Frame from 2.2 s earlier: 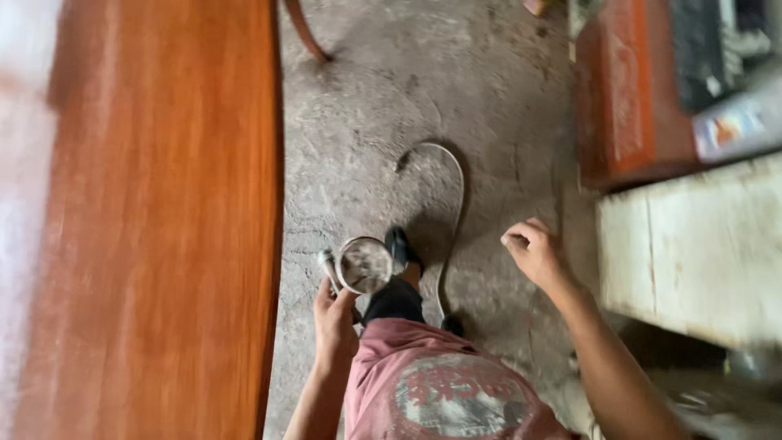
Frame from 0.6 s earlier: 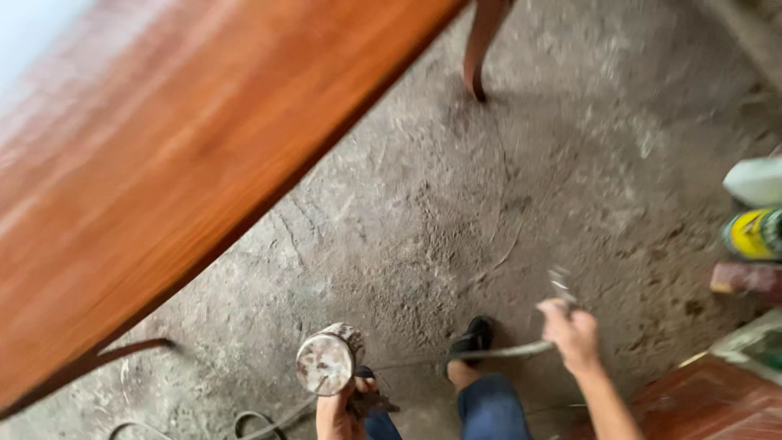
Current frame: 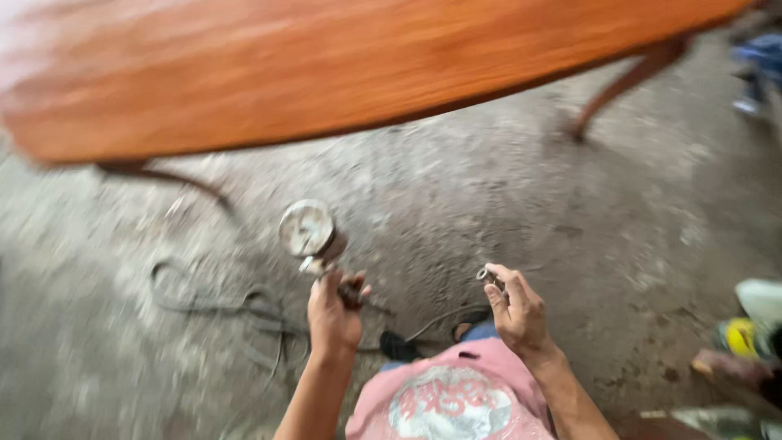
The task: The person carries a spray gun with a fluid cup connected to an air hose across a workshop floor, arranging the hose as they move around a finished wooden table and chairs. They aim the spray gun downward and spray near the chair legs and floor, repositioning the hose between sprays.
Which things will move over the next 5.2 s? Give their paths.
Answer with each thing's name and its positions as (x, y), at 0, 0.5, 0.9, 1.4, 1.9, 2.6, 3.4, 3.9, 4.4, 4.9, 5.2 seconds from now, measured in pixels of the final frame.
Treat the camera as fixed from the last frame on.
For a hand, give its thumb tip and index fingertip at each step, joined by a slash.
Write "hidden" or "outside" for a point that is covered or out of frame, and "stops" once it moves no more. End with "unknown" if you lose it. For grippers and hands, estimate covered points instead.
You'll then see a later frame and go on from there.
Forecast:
metal spray gun with paint cup: (315, 244) (148, 334) (155, 375) (188, 378) (235, 327) (149, 359) (150, 349) (138, 343) (431, 269) outside outside
long grey air hose: (428, 325) (195, 418) (199, 434) outside outside outside (169, 434) outside (208, 428) (668, 390) (691, 332)
left hand: (331, 271)/(333, 268) (179, 340)/(206, 336) (191, 376)/(217, 367) (224, 378)/(252, 373) (271, 343)/(282, 333) outside outside (255, 376)/(254, 356) (419, 348)/(430, 330) (583, 361)/(579, 351) (571, 291)/(571, 282)
right hand: (493, 281)/(497, 263) (335, 325)/(320, 302) (332, 330)/(308, 314) (351, 338)/(338, 322) (333, 348)/(286, 318) (187, 386)/(174, 370) (144, 384)/(184, 341) (156, 390)/(164, 353) (417, 362)/(407, 303) outside outside

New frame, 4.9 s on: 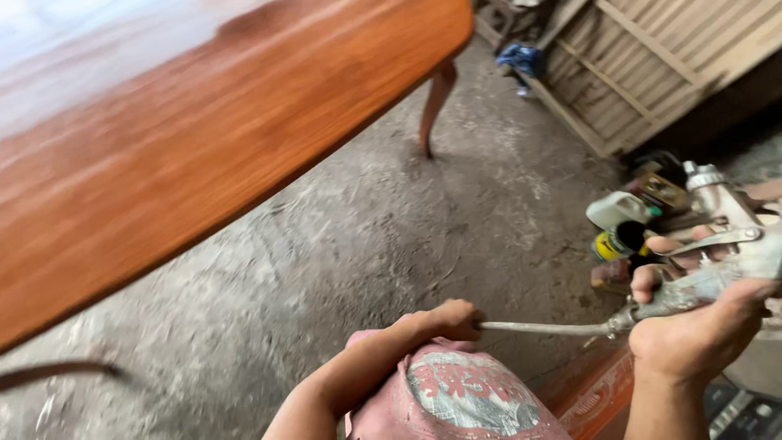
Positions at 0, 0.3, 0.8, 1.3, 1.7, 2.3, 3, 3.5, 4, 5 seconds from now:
metal spray gun with paint cup: (731, 232) (765, 180) (748, 20) (615, 34) (555, 21) (483, 94) (499, 36) outside (485, 46) outside
long grey air hose: (513, 326) (512, 279) (470, 199) (484, 157) (498, 160) (479, 172) (490, 110) (496, 94) (488, 119) (462, 25)
left hand: (484, 339)/(480, 332) (453, 286)/(451, 279) (386, 256)/(381, 257) (492, 162)/(488, 162) (514, 210)/(507, 216) (504, 197)/(496, 202) (503, 151)/(496, 155) (500, 139)/(492, 143) (505, 143)/(499, 148) (473, 98)/(469, 107)
right hand: (764, 292)/(708, 230) (779, 219)/(736, 196) (753, 31)/(734, 44) (631, 55)/(614, 77) (580, 30)/(557, 53) (485, 96)/(485, 113) (527, 33)/(514, 54) (525, 7)/(514, 25) (510, 53)/(488, 59) outside

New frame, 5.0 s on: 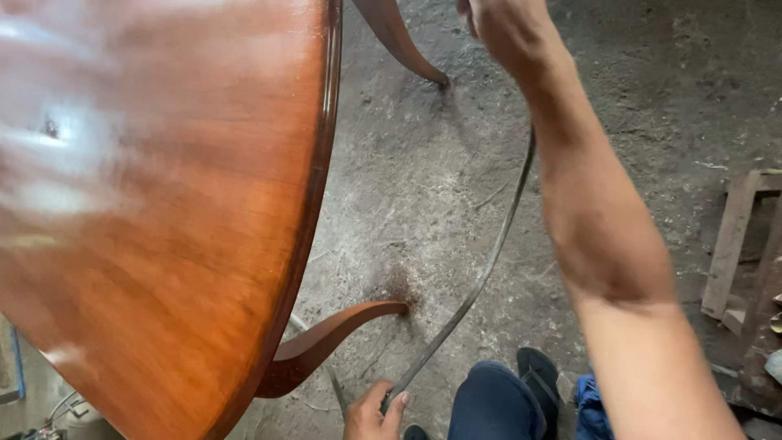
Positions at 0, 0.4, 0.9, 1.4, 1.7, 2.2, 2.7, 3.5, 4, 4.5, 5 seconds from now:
metal spray gun with paint cup: (508, 327) (566, 277) outside outside outside outside outside outside (338, 342) outside (344, 352)
long grey air hose: (452, 324) outside outside outside outside outside (143, 348) (147, 343) (263, 292) (247, 294) (279, 280)
left hand: (401, 395)/(392, 390) outside/(362, 435) outside outside outside outside (143, 400)/(143, 397) (186, 393)/(193, 386) (273, 331)/(278, 332) (288, 344)/(292, 344) (296, 350)/(295, 349)
right hand: outside/(466, 3) (600, 376)/(571, 314) outside outside outside outside outside outside/(246, 433) (322, 345)/(338, 358) (250, 429)/(273, 439) (329, 368)/(342, 376)

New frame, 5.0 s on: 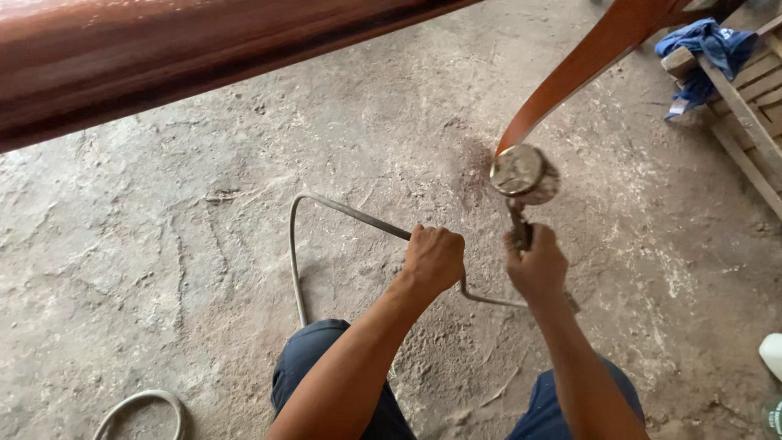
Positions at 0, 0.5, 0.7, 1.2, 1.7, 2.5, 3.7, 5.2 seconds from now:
metal spray gun with paint cup: (522, 186) (670, 196) outside (690, 158) (646, 141) outside (606, 194) outside
long grey air hose: (348, 211) (366, 216) (379, 225) (274, 413) outside (274, 427) (243, 410) outside
left hand: (452, 262)/(448, 263) (443, 256)/(442, 255) (444, 251)/(439, 250) (342, 343)/(332, 343) (329, 374)/(320, 372) (351, 358)/(343, 353) (335, 365)/(325, 361) outside
right hand: (510, 238)/(527, 238) (637, 247)/(630, 254) outside/(729, 224) (667, 263)/(604, 229) (604, 199)/(581, 186) (732, 126)/(709, 103) (611, 192)/(575, 205) outside

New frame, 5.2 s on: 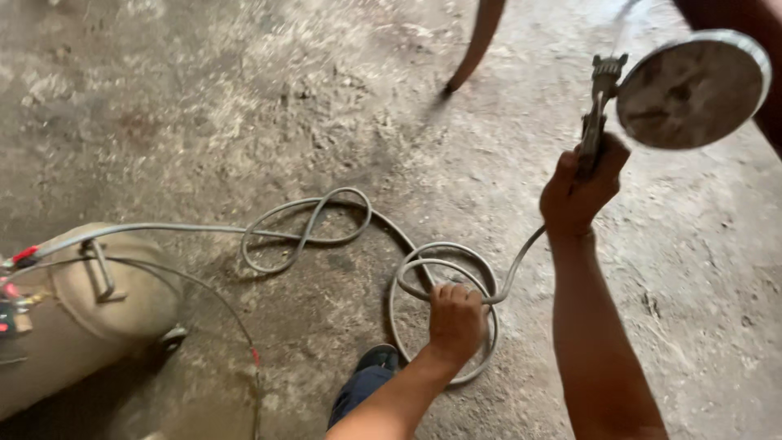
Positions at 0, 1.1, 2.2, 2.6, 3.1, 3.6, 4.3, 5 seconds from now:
metal spray gun with paint cup: (635, 104) (511, 126) outside (648, 114) (598, 148) (540, 168) outside outside
long grey air hose: (397, 238) (359, 198) (342, 136) (365, 161) (371, 156) (386, 176) (551, 391) outside
left hand: (488, 306)/(477, 301) (433, 252)/(425, 254) (400, 251)/(392, 245) (375, 299)/(370, 286) (369, 277)/(364, 268) (390, 283)/(386, 275) outside/(450, 436) outside
right hand: (569, 151)/(590, 139) (499, 152)/(519, 138) outside/(489, 12) (579, 141)/(574, 165) (525, 162)/(532, 168) (473, 177)/(492, 174) outside outside

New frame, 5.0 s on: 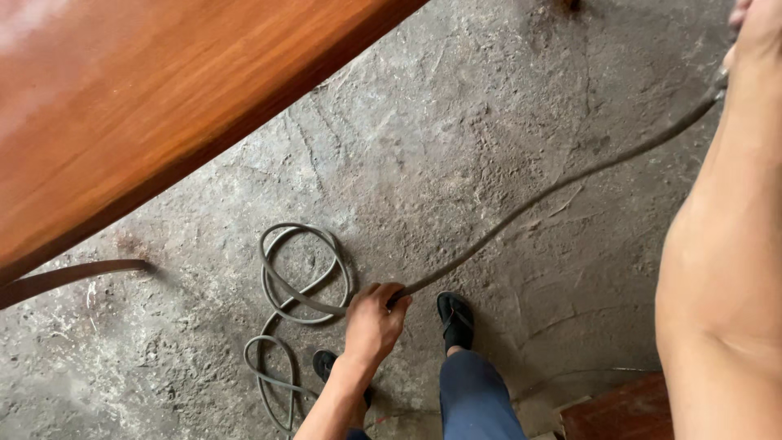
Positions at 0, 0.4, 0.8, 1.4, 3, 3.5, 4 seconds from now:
metal spray gun with paint cup: (509, 91) (491, 74) (150, 250) outside outside outside outside
long grey air hose: (312, 303) (233, 344) (137, 403) outside outside outside outside
left hand: (407, 298)/(401, 289) (339, 364)/(333, 356) outside/(219, 437) outside outside outside outside
right hand: outside (502, 131)/(505, 153) (168, 308)/(209, 295) outside outside outside outside

